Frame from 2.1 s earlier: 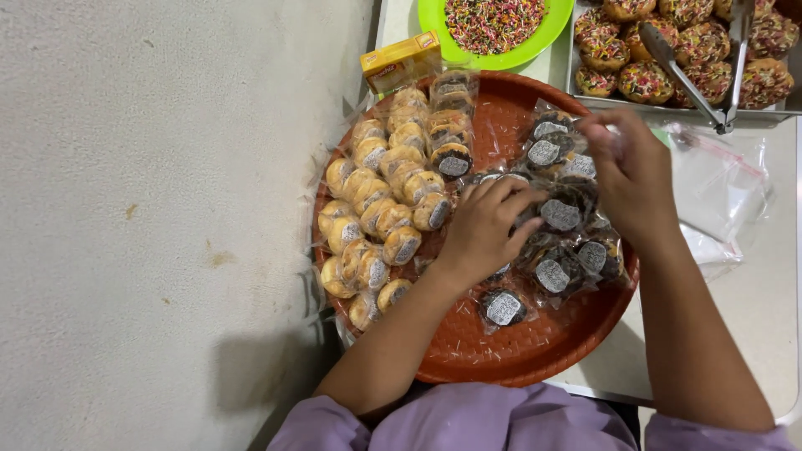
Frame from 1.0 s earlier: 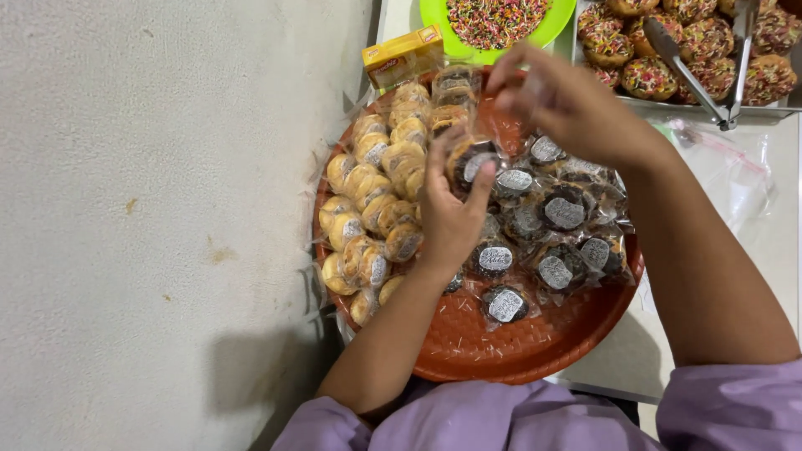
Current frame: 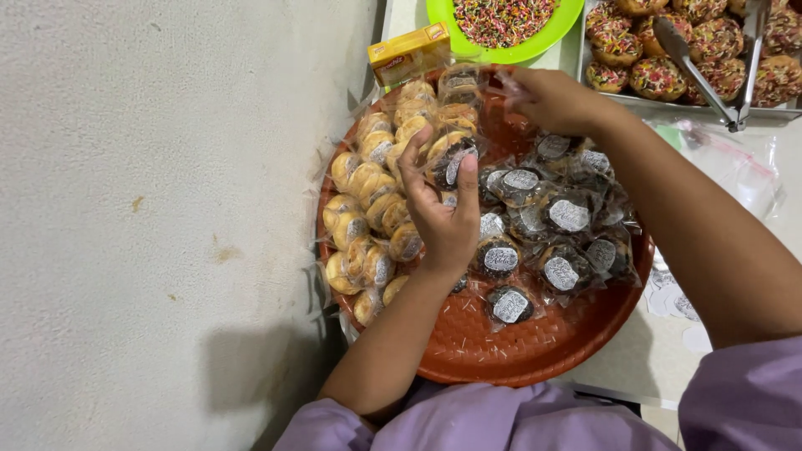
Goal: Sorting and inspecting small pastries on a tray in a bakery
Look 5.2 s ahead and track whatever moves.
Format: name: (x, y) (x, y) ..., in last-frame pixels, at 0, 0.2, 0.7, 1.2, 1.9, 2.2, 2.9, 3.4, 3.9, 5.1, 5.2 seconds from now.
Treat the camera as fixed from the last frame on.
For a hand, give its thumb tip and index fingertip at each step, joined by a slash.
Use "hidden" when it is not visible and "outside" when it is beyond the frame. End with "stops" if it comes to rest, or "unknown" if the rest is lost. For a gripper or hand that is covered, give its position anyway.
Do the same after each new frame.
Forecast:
chocolate donut in clear labelled bag: (452, 160) (454, 161) (462, 159) (484, 169) (479, 162) (504, 173) (527, 187) (538, 205) stops
bunch of thin clear plastic seal strips: (511, 85) (528, 78) (519, 113) (575, 110) (608, 172) (602, 174) (612, 184) (617, 196) (618, 200) (625, 201) (627, 201)
left hand: (468, 161)/(429, 132) (469, 160)/(430, 132) (479, 162)/(441, 131) (500, 180)/(494, 150) (486, 167)/(460, 147) (517, 186)/(496, 162) (543, 197)/(536, 166) (538, 193)/(540, 183) (528, 175)/(528, 167) (527, 175)/(521, 172) (522, 172)/(520, 169)
right hand: (507, 104)/(507, 103) (529, 100)/(530, 101) (532, 114)/(527, 129) (572, 136)/(584, 146) (588, 169)/(580, 182) (579, 177)/(575, 187) (596, 174)/(574, 182) (584, 188)/(572, 175) (581, 180)/(583, 179) (585, 176)/(590, 172) (583, 177)/(589, 174)

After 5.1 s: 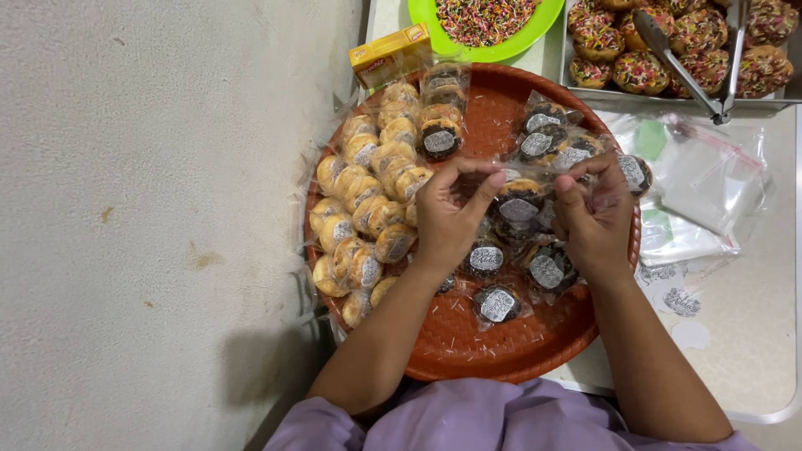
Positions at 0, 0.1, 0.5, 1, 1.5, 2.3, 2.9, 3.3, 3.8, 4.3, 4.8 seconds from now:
chocolate donut in clear labelled bag: (519, 204) (517, 204) (519, 215) (516, 217) (514, 219) (509, 222) (508, 225) (515, 223) (505, 226) stops
bunch of thin clear plastic seal strips: (605, 200) (607, 200) (642, 184) (620, 148) (571, 195) (559, 199) (590, 161) (578, 171) (565, 178) (572, 172) (572, 177)
left hand: (504, 177)/(499, 174) (499, 175)/(498, 172) (509, 194)/(507, 186) (518, 197)/(515, 182) (517, 198)/(508, 187) (516, 201)/(510, 189) (508, 194)/(504, 190) (511, 193)/(510, 185) (511, 194)/(502, 182) (512, 194)/(509, 185) (514, 197)/(509, 179)
right hand: (565, 176)/(570, 172) (564, 177)/(569, 174) (598, 155)/(600, 158) (573, 138)/(558, 157) (529, 208)/(523, 189) (552, 209)/(529, 193) (543, 172)/(552, 186) (526, 181)/(517, 174) (513, 198)/(517, 195) (523, 186)/(526, 187) (520, 201)/(522, 193)

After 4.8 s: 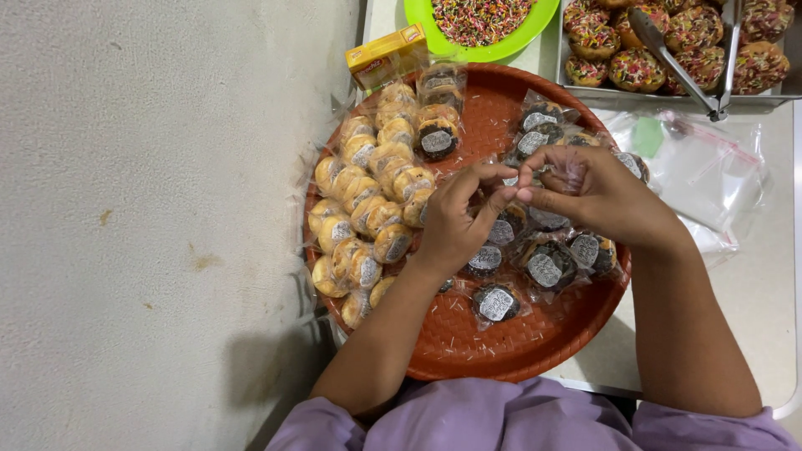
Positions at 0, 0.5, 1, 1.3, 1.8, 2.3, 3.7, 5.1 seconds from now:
chocolate donut in clear labelled bag: (505, 225) (506, 224) (493, 217) (499, 217) (499, 219) (521, 242) (514, 234) (511, 227)
bunch of thin clear plastic seal strips: (570, 173) (595, 159) (699, 88) (649, 104) (667, 100) (589, 168) (656, 133) hidden
left hand: (513, 194)/(508, 176) (506, 191)/(500, 186) (485, 178)/(484, 179) (492, 182)/(491, 180) (494, 185)/(493, 180) (527, 211)/(528, 197) (514, 192)/(517, 170) (510, 190)/(513, 168)
right hand: (519, 198)/(521, 190) (549, 167)/(550, 186) (671, 80)/(661, 100) (636, 105)/(617, 114) (634, 105)/(639, 114) (562, 184)/(565, 192) (654, 152)/(650, 126) (679, 157)/(697, 155)

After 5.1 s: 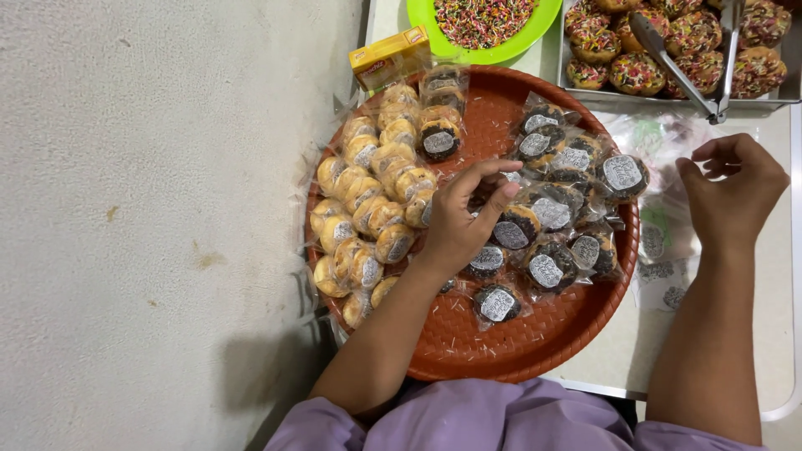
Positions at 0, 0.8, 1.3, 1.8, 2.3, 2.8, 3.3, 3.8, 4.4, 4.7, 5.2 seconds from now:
chocolate donut in clear labelled bag: (515, 228) (514, 228) (515, 227) (514, 230) (509, 223) (505, 201) (504, 208) (514, 204) (536, 203) (530, 194) (536, 189)
left hand: (514, 191)/(517, 169) (512, 191)/(515, 169) (512, 191)/(516, 169) (512, 192)/(516, 170) (511, 192)/(511, 164) (488, 170)/(483, 154) (513, 175)/(510, 167) (512, 180)/(508, 163) (514, 177)/(513, 178) (509, 169)/(510, 172) (509, 180)/(510, 179)
right hand: (680, 160)/(697, 159) (735, 183)/(760, 157) (727, 184)/(746, 158) (777, 180)/(760, 162) unknown

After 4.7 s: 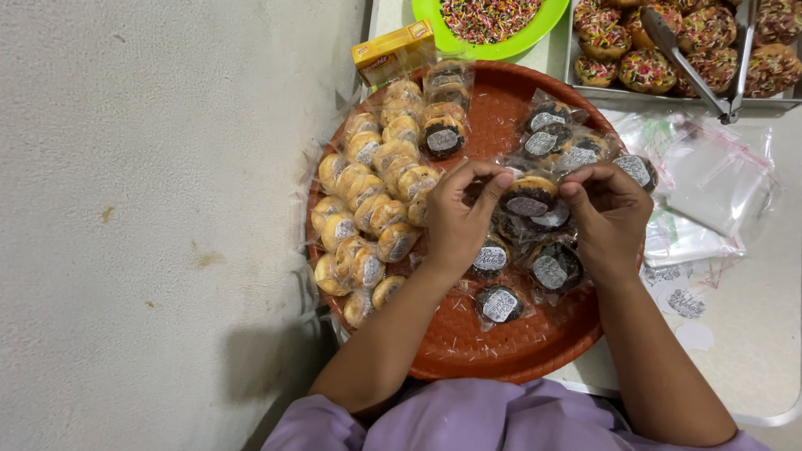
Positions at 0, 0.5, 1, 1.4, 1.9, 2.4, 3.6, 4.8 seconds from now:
chocolate donut in clear labelled bag: (530, 198) (536, 194) (534, 177) (534, 177) (534, 177) (533, 183) (538, 200) (495, 100)
left hand: (509, 173)/(510, 175) (509, 185)/(510, 183) (510, 182)/(504, 183) (511, 176)/(503, 196) (505, 181)/(499, 206) (527, 198)/(489, 147) (504, 177)/(520, 174) (502, 192)/(505, 181)
right hand: (563, 183)/(570, 182) (573, 182)/(573, 186) (570, 180)/(567, 187) (570, 176)/(563, 198) (574, 179)/(571, 197) (559, 194)/(573, 210) (557, 188)/(596, 159) (489, 110)/(489, 70)

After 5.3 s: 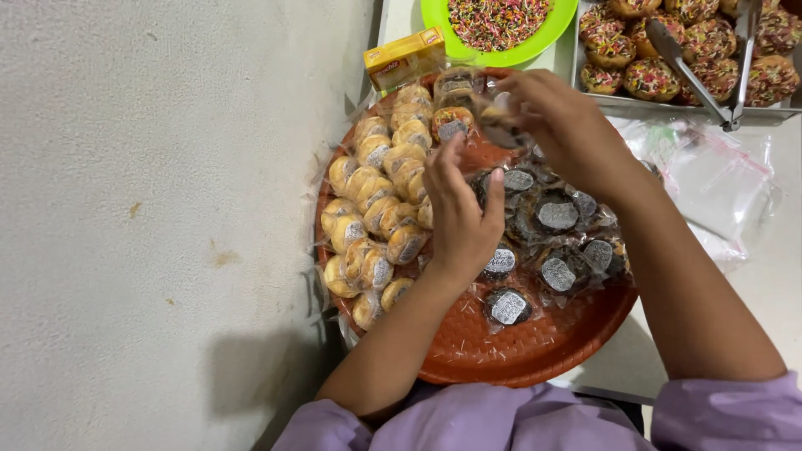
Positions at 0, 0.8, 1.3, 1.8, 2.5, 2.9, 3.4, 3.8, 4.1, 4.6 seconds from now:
chocolate donut in clear labelled bag: (501, 128) (534, 202) (537, 204) (537, 205) (545, 224) (545, 227) (539, 227) (534, 226) stops
left hand: (498, 173)/(461, 135) (523, 184)/(520, 179) (517, 173)/(520, 173) (515, 178)/(514, 166) (538, 188)/(540, 185) (538, 190)/(537, 184) (528, 191)/(529, 187) (535, 192)/(536, 191) stops
right hand: (522, 123)/(500, 107) (568, 178)/(579, 173) (580, 173)/(617, 159) (579, 171)/(622, 166) (540, 189)/(542, 184) (547, 186)/(553, 181) (533, 200)/(539, 184) (533, 200)/(541, 194) (534, 199)/(542, 196) (546, 191)/(551, 197)

